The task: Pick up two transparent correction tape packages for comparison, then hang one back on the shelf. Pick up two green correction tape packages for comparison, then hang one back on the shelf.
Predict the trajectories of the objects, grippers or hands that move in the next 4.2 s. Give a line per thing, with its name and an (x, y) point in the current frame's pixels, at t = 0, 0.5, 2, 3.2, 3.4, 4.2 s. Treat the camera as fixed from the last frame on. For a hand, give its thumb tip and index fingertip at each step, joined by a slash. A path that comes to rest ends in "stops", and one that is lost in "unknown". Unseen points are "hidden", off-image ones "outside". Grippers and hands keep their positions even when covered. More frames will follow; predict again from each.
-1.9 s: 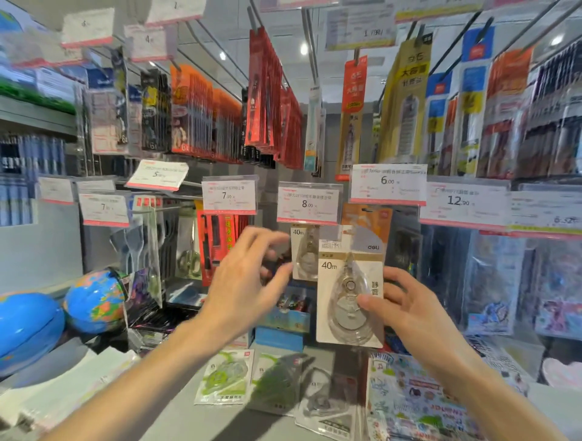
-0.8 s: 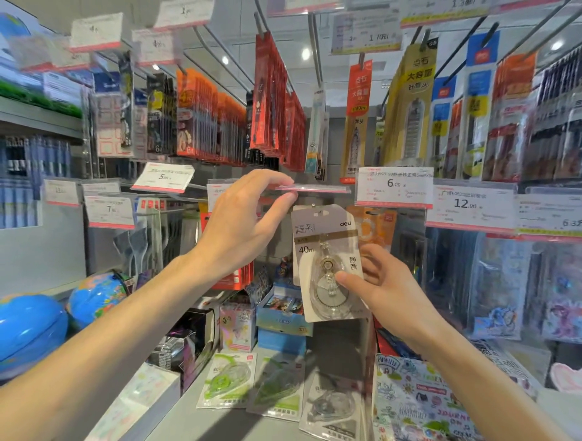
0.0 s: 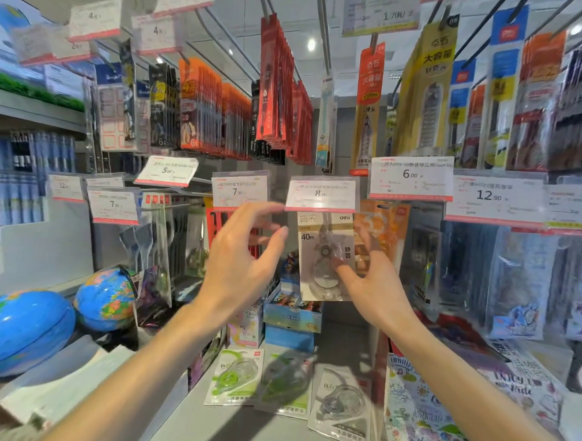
transparent 40m correction tape package: (326, 252) (323, 248) (321, 241) stops
left hand: (283, 229)/(286, 209) (322, 223)/(305, 210) (295, 257)/(292, 246) (177, 330)/(178, 323) (199, 341)/(198, 335) (275, 359)/(283, 350)
right hand: (337, 262)/(353, 222) (334, 255)/(354, 217) (368, 264)/(367, 257) (265, 350)/(265, 346) (279, 357)/(279, 357) (280, 379)/(299, 386)

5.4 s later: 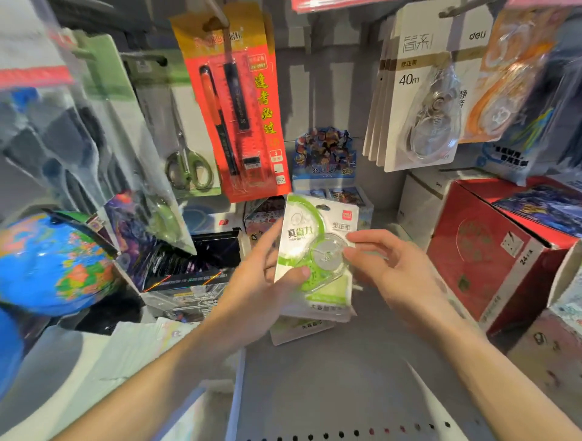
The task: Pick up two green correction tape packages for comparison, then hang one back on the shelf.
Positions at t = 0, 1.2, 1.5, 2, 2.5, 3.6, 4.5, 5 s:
green correction tape package: (316, 257) (262, 280) (268, 283) (268, 282) (299, 269) (397, 146) (362, 2) outside
green correction tape package: (298, 326) (321, 326) (325, 327) (330, 322) (401, 290) outside (483, 145) (406, 69)
7.90 price tag holder: (336, 4) (336, 4) (336, 4) (336, 4) (336, 4) (336, 4) outside outside
left hand: (302, 276)/(302, 225) (253, 285)/(250, 236) (260, 285)/(255, 236) (259, 288)/(251, 239) (282, 284)/(276, 244) (333, 174)/(335, 82) (269, 104)/outside (254, 87)/outside
right hand: (345, 251)/(347, 240) (320, 351)/(317, 295) (312, 330)/(335, 302) (323, 329)/(349, 283) (394, 297)/(417, 268) (564, 153)/outside (437, 170)/(480, 111) (383, 80)/(418, 61)

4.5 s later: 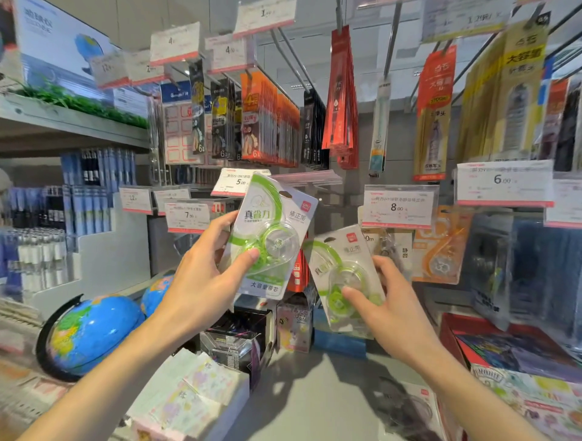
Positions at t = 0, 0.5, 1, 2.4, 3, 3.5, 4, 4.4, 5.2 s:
green correction tape package: (270, 236) (264, 234) (273, 252) (347, 283) (327, 259) (327, 244) (326, 248) (326, 245) (328, 238)
green correction tape package: (345, 278) (325, 242) (330, 243) (307, 245) hidden hidden hidden hidden hidden
7.90 price tag holder: (305, 178) (308, 179) (305, 190) (319, 201) (311, 189) (310, 192) (313, 201) stops
left hand: (254, 252)/(247, 212) (251, 247)/(243, 210) (261, 266)/(251, 231) (290, 224)/(298, 188) (291, 197)/(296, 185) (289, 199)/(295, 185) (279, 251)/(281, 243) (306, 250)/(296, 215) (286, 275)/(286, 266)
right hand: (342, 288)/(353, 264) (323, 243)/(339, 238) (329, 241)/(348, 263) (355, 289)/(365, 266) (334, 267)/(345, 244) (334, 245)/(348, 239) (338, 247)/(349, 245) (335, 244)/(354, 221) (365, 275)/(366, 269)

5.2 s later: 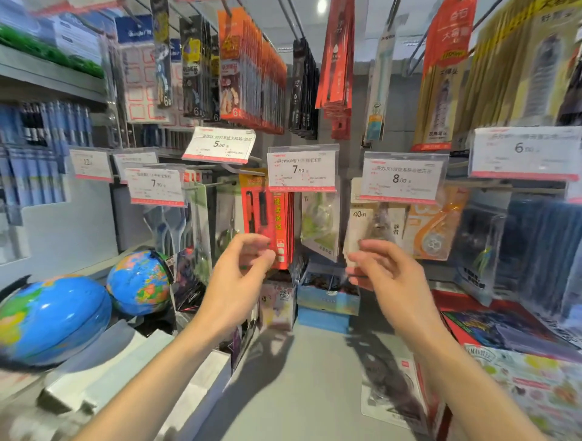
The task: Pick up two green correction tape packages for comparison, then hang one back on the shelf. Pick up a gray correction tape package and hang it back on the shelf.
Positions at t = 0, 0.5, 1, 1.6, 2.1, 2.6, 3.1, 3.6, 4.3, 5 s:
gray correction tape package: (395, 391) (395, 391) (395, 391) (386, 383) (386, 381) (365, 360) (353, 308) (352, 264) (316, 228) (316, 223)
7.90 price tag holder: (303, 169) (303, 169) (303, 169) (303, 169) (303, 169) (303, 169) (303, 169) (303, 169) (298, 150) (308, 170)
left hand: (271, 253)/(271, 244) (309, 312)/(313, 306) (367, 354)/(371, 350) (369, 357)/(380, 350) (371, 360)/(376, 348) (357, 322)/(358, 311) (322, 283)/(318, 265) (299, 224)/(286, 202) (255, 159)/(268, 163) (272, 209)/(275, 195)
right hand: (357, 254)/(358, 247) (384, 328)/(379, 322) (381, 381)/(391, 370) (370, 390)/(398, 368) (369, 388)/(398, 355) (367, 363)/(383, 350) (361, 320)/(375, 302) (358, 277)/(371, 256) (321, 236)/(334, 219) (324, 223)/(342, 217)

